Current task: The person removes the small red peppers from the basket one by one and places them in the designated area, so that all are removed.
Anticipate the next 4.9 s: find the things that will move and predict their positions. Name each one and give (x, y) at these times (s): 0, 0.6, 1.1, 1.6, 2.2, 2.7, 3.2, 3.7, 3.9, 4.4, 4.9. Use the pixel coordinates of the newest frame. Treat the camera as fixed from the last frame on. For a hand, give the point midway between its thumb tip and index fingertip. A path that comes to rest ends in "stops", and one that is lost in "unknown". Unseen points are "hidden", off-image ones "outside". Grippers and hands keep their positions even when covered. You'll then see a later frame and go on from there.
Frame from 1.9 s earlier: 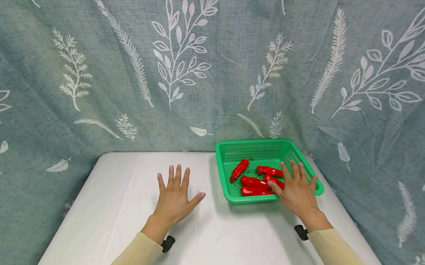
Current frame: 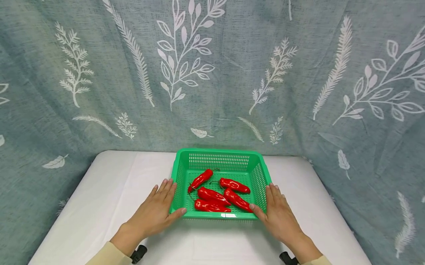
red pepper: (201, 180) (201, 180) (201, 180) (201, 180) (201, 180) (201, 180) (201, 180) (212, 176) (212, 176) (209, 175) (208, 171)
left hand: (187, 194) (186, 195) (186, 195) (205, 173) (224, 162) (217, 163) (215, 168) (216, 174) (217, 175) (214, 172) (212, 166)

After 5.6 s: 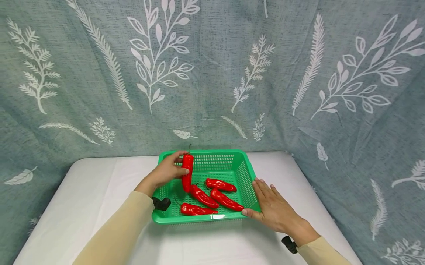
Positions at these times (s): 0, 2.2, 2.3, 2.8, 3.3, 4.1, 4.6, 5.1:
red pepper: (187, 172) (139, 188) (140, 188) (142, 185) stops
left hand: (195, 160) (148, 177) (149, 177) (152, 174) (152, 174) (151, 175) (150, 175) (147, 174)

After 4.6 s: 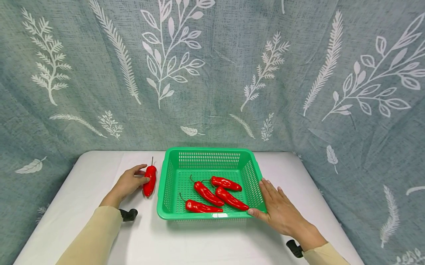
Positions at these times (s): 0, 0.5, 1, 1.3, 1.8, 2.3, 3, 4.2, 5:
red pepper: (208, 194) (208, 194) (208, 194) (208, 194) (208, 194) (208, 194) (208, 194) (216, 197) (216, 201)
left hand: (156, 171) (154, 170) (155, 160) (166, 156) (194, 160) (209, 165) (209, 170) (221, 177) (217, 186)

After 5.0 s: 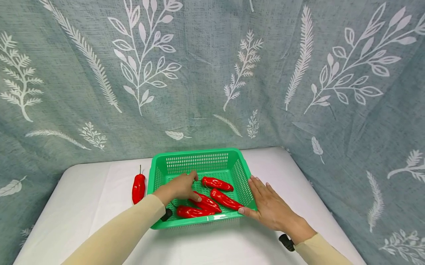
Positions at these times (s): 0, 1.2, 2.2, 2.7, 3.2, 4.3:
red pepper: (207, 203) (219, 196) (218, 193) (209, 180) (202, 176) (175, 162)
left hand: (205, 188) (218, 177) (224, 180) (218, 166) (210, 162) (183, 151)

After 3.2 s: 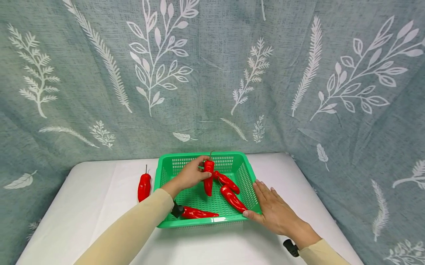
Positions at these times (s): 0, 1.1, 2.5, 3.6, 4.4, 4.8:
red pepper: (209, 177) (180, 164) (121, 166) (123, 185) (128, 185) (129, 186)
left hand: (216, 164) (190, 152) (134, 155) (134, 176) (137, 177) (138, 178)

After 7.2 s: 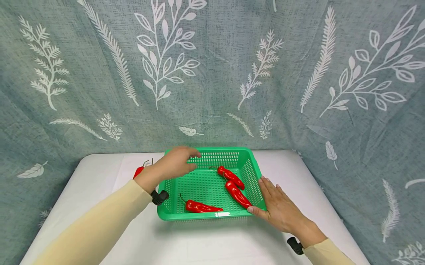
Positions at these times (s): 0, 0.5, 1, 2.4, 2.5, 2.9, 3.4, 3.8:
red pepper: (238, 195) (238, 195) (238, 195) (238, 197) (237, 197) (232, 191) (227, 187) (222, 185)
left hand: (205, 160) (234, 171) (238, 184) (235, 188) (235, 188) (230, 185) (225, 183) (220, 181)

